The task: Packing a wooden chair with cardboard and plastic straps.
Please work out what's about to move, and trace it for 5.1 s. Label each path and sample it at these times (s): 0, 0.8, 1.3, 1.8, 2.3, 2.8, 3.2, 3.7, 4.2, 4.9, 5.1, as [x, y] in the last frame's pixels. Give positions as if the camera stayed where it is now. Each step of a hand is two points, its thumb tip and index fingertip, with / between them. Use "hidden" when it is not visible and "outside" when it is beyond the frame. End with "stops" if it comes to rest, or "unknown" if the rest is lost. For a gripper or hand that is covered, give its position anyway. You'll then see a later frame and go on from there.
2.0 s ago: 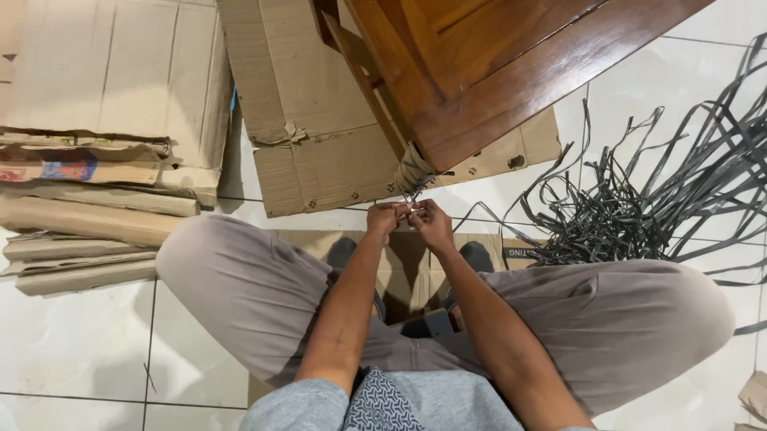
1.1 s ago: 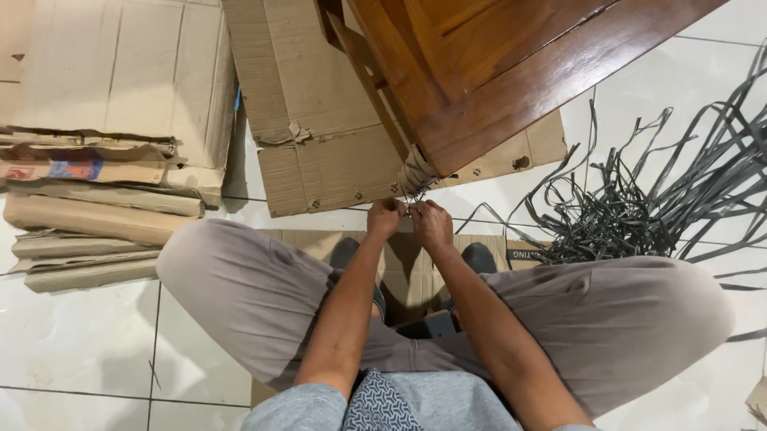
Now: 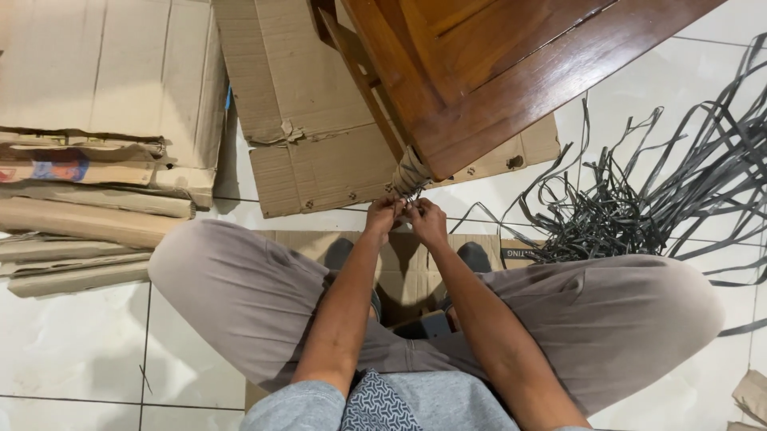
left hand: [406, 202]/[402, 200] [404, 211]/[401, 204] [393, 193]/[382, 201] [391, 191]/[387, 195] [389, 202]/[393, 195] [401, 205]/[400, 206] [395, 194]/[398, 200] stops
right hand: [410, 207]/[412, 209] [409, 212]/[407, 205] [417, 204]/[420, 203] [424, 208]/[429, 205] [419, 211]/[415, 202] [409, 208]/[411, 202] stops

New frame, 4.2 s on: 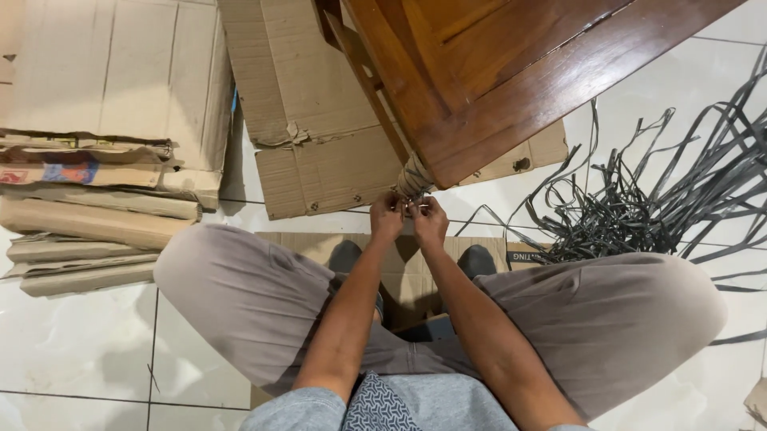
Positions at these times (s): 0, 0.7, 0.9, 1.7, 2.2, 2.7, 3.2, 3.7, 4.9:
black plastic strap: [410, 201] [408, 200] [407, 200] [409, 201] [409, 197] [407, 197] [410, 195] [411, 192] [504, 177]
left hand: [402, 199]/[401, 200] [399, 198]/[399, 202] [399, 197]/[398, 204] [400, 196]/[401, 205] [404, 207]/[401, 203] [402, 202]/[402, 199] [401, 195]/[395, 193] [400, 194]/[397, 195] outside
right hand: [411, 204]/[416, 204] [409, 208]/[407, 205] [409, 207]/[410, 204] [411, 209]/[409, 207] [409, 207]/[413, 202] [409, 207]/[410, 205] [419, 209]/[421, 213] [421, 215]/[425, 218] [519, 132]/[604, 105]

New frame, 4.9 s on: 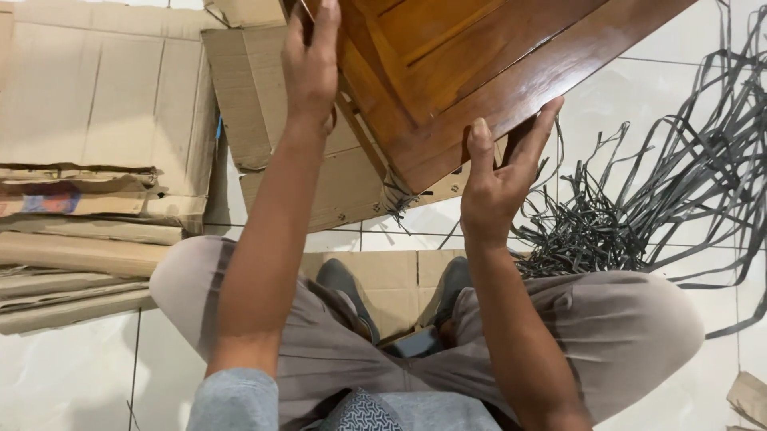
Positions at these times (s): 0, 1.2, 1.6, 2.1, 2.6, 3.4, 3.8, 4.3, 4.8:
wooden chair: [461, 72] [460, 42] [439, 48] [423, 47] [409, 49] [437, 46] stops
large flat cardboard sheet: [342, 162] [342, 162] [342, 162] [342, 162] [342, 162] [342, 162] [347, 159] [353, 146] [361, 141]
left hand: [330, 10]/outside outside [409, 9]/[411, 15] [404, 46]/[406, 48] [401, 69]/[401, 69] [438, 192]/[429, 193] [378, 206]/[372, 210] [286, 218]/[272, 207] [241, 237]/[228, 243]
right hand: [480, 127]/[554, 100] [612, 39]/[646, 0] [620, 41]/[643, 3] [619, 34]/outside [615, 29]/outside [537, 150]/[531, 147] [412, 198]/[411, 199] [359, 240]/[363, 227] [349, 244]/[358, 223]

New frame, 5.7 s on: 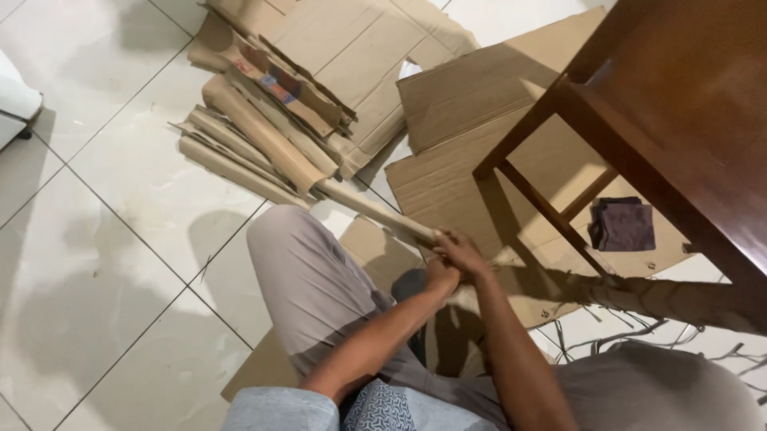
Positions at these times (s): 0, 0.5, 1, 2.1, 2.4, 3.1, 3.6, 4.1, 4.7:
rolled cardboard tube: [379, 212] [383, 216] [427, 209] [405, 186] stops
folded cardboard strip: hidden hidden hidden [358, 198] [391, 217] [428, 225] [482, 224] [555, 262] [555, 257]
curved orange-brown cardboard piece: [264, 134] [264, 134] [264, 134] [286, 147] [347, 185] [438, 243] stops
left hand: [456, 265]/[457, 262] [426, 245]/[424, 248] [395, 214]/[390, 216] [378, 215]/[384, 216] [449, 257]/[451, 257] [464, 233]/[442, 236] [498, 264]/[494, 251] [517, 275]/[524, 270] [527, 252]/[529, 245]
right hand: [434, 234]/[440, 234] [440, 244]/[439, 241] [488, 246]/[492, 241] [467, 240]/[473, 238] [455, 230]/[456, 230] [485, 256]/[481, 251] [523, 272]/[528, 259] [557, 278]/[567, 265] [533, 276]/[547, 262]

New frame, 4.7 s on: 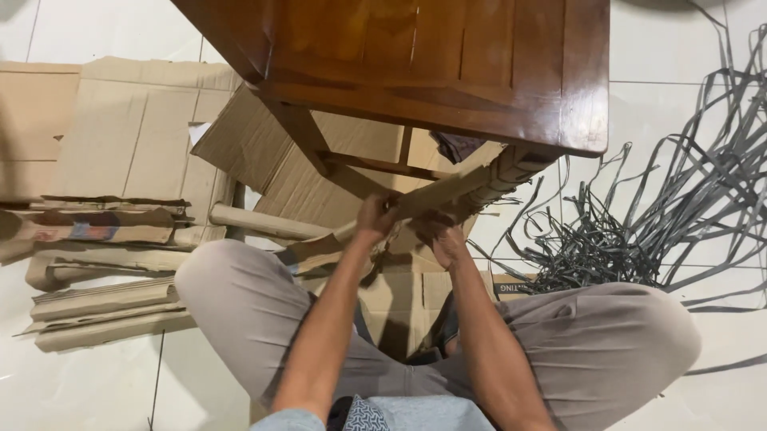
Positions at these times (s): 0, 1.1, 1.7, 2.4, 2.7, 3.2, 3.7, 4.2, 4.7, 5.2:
folded cardboard strip: [425, 198] [408, 186] [396, 172] [402, 178] [402, 179] [403, 181] [408, 185] [411, 184] [402, 184] [402, 184]
left hand: [401, 209]/[401, 202] [366, 186]/[363, 183] [360, 170]/[361, 156] [372, 184]/[363, 171] [373, 182]/[363, 174] [371, 188]/[364, 182] [377, 194]/[369, 185] [399, 201]/[396, 169] [451, 235]/[453, 231] [454, 251]/[462, 250]
right hand: [421, 223]/[427, 205] [431, 205]/[431, 184] [431, 186]/[428, 175] [432, 188]/[436, 173] [432, 189]/[438, 178] [435, 194]/[439, 183] [441, 195]/[442, 179] [441, 205]/[447, 172] [494, 248]/[502, 241] [497, 268]/[501, 264]

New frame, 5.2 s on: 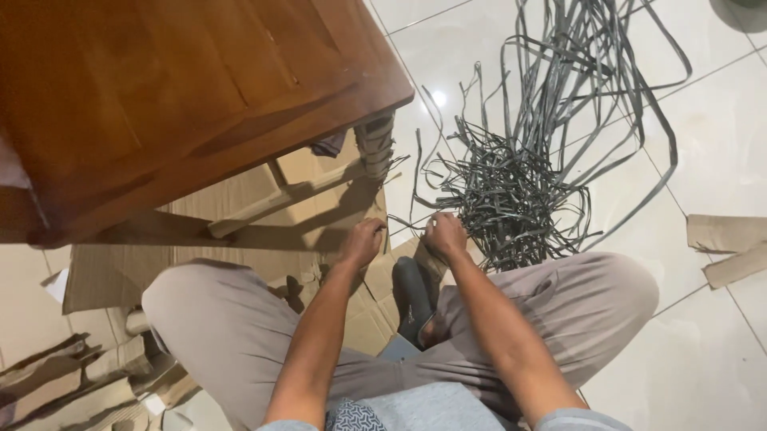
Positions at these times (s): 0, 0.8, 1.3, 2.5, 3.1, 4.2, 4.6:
left hand: [378, 233]/[385, 229] [382, 231]/[386, 226] [372, 203]/[378, 209] [350, 182]/[346, 156] [354, 182]/[346, 170] [358, 166]/[341, 168] [359, 169]/[351, 171]
right hand: [428, 225]/[432, 219] [425, 206]/[426, 194] [373, 249]/[373, 250] [385, 225]/[383, 222] [370, 184]/[371, 180] [374, 197]/[371, 202] [361, 174]/[361, 185]

